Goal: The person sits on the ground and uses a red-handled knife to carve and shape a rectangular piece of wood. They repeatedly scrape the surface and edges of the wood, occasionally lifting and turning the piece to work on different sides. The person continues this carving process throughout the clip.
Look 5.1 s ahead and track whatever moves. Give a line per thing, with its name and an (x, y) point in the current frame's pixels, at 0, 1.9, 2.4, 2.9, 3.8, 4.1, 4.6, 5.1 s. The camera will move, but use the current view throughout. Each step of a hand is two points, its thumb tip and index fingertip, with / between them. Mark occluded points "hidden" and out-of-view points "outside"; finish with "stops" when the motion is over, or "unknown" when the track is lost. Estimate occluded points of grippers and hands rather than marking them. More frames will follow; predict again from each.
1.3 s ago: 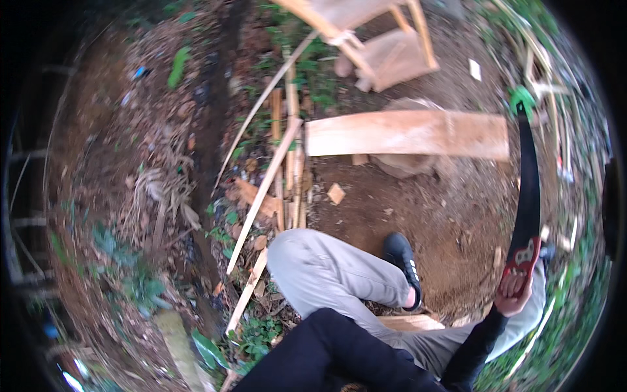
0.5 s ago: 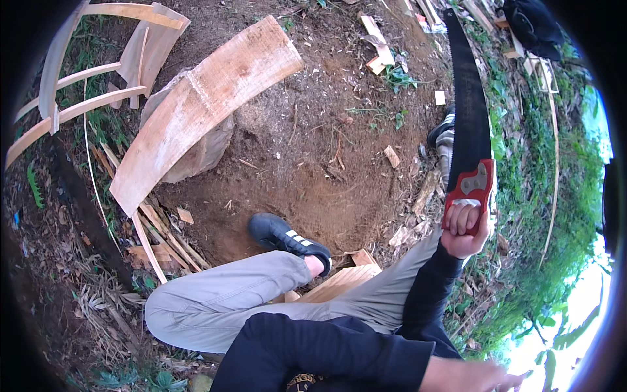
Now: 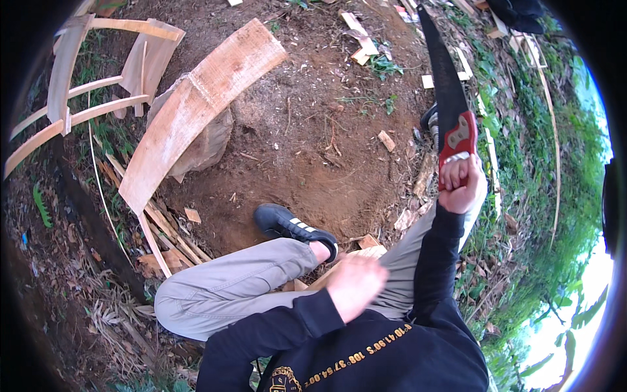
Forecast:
red-handled hand saw: (452, 101) (410, 90) (406, 94) (411, 103) (446, 107) (430, 84) (247, 126) (244, 132)
left hand: (370, 283)/(373, 270) outside/(473, 371) (271, 241)/(267, 232) (177, 133)/(159, 115) (160, 149)/(159, 127) (184, 120)/(170, 101) (198, 110)/(177, 90) (199, 110)/(179, 90)
right hand: (474, 156)/(465, 173) (409, 123)/(406, 131) (407, 125)/(405, 127) (409, 133)/(414, 143) (461, 153)/(451, 167) (441, 168)/(430, 175) (266, 193)/(279, 193) (264, 191)/(273, 195)

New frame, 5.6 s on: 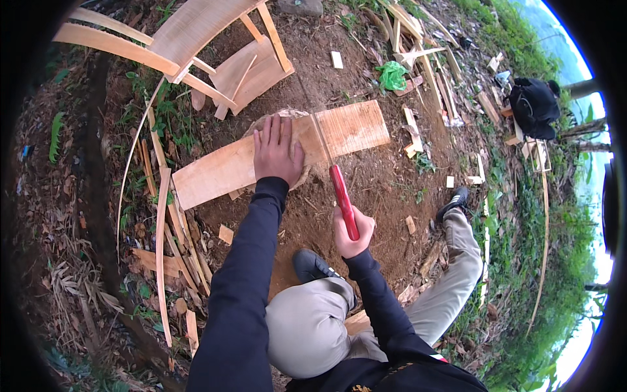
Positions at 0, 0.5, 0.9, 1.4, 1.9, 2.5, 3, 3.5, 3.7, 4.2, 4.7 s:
red-handled hand saw: (329, 159) (338, 194) (339, 200) (329, 156) (329, 155) (342, 214) (338, 179) (340, 183) (341, 184) (344, 173) (334, 176)
right hand: (337, 213)/(338, 214) (345, 243)/(343, 232) (346, 247)/(345, 234) (338, 222)/(340, 219) (339, 219)/(341, 217) (351, 261)/(351, 260) (346, 235)/(345, 234) (335, 248)/(350, 247) (347, 237)/(357, 236) (375, 234)/(370, 231) (347, 231)/(354, 209)

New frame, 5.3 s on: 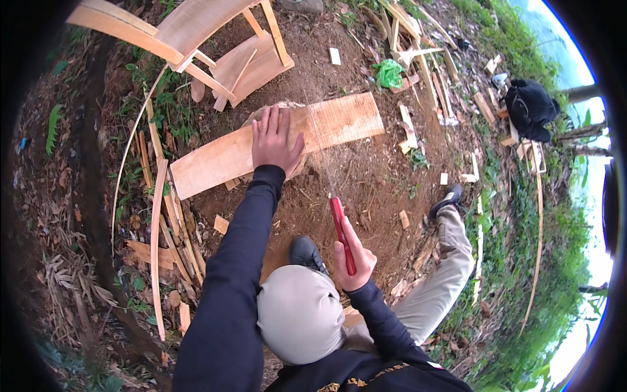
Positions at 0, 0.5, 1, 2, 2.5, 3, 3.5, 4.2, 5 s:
red-handled hand saw: (330, 186) (346, 217) (327, 162) (326, 154) (326, 142) (327, 148) (335, 183) (328, 161) (330, 162)
right hand: (338, 244)/(348, 220) (353, 269)/(361, 246) (339, 213)/(348, 186) (334, 210)/(343, 183) (331, 201)/(340, 174) (337, 202)/(346, 177) (347, 230)/(352, 209) (339, 210)/(343, 188) (342, 211)/(345, 187)

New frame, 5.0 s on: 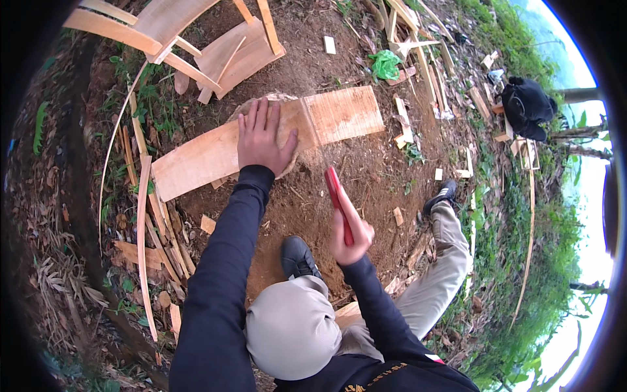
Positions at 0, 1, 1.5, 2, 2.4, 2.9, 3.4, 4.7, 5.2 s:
red-handled hand saw: (326, 160) (336, 183) (342, 193) (330, 167) (330, 166) (317, 129) (324, 139) (321, 134) (329, 171)
left hand: (292, 130)/(275, 102) (293, 130)/(277, 103) (296, 128)/(280, 101) (281, 126)/(277, 103) stops
right hand: (338, 213)/(343, 188) (350, 232)/(353, 210) (352, 243)/(357, 224) (344, 217)/(347, 196) (343, 218)/(346, 197) (327, 183)/(334, 160) (335, 193)/(340, 170) (331, 189)/(338, 164) (342, 221)/(347, 200)

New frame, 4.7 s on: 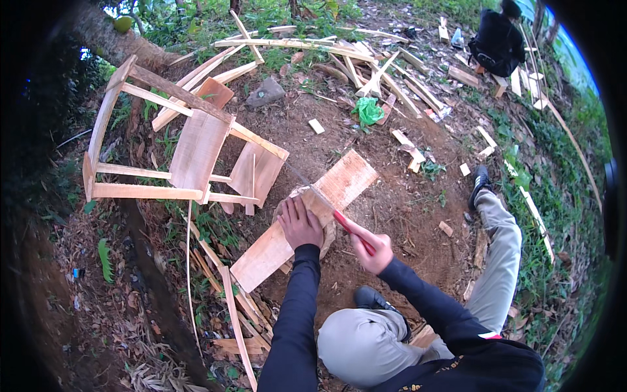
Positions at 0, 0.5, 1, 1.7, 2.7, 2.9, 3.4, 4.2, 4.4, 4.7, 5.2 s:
red-handled hand saw: (329, 207) (347, 229) (361, 240) (342, 227) (360, 236) (329, 207) (344, 230) (337, 216) (353, 231) (346, 235) (356, 237)
right hand: (356, 240)/(350, 221) (374, 259)/(369, 243) (387, 271)/(382, 255) (370, 256)/(364, 239) (385, 268)/(379, 252) (360, 243)/(354, 225) (371, 256)/(364, 240) (368, 248)/(362, 232) (381, 260)/(375, 245) (373, 261)/(368, 244) (380, 264)/(374, 250)

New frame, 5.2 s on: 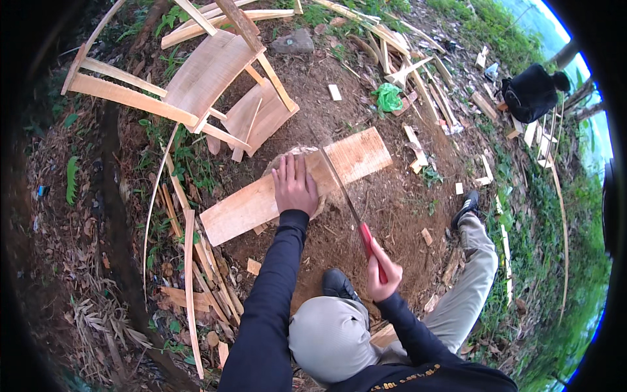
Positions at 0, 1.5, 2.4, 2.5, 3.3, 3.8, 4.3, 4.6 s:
red-handled hand saw: (357, 216) (345, 197) (360, 220) (364, 220) (365, 230) (363, 229) (432, 172) (466, 200)
left hand: (309, 175)/(301, 155) (305, 176)/(297, 157) (307, 175)/(300, 155) (309, 174)/(301, 153) (308, 176)/(300, 157) (306, 174)/(298, 154) (291, 178)/(282, 157) (253, 192)/(260, 182)
right hand: (372, 252)/(372, 234) (364, 235)/(364, 217) (376, 253)/(373, 237) (379, 257)/(377, 241) (377, 262)/(377, 246) (376, 266)/(374, 248) (448, 233)/(461, 215) (472, 236)/(480, 224)

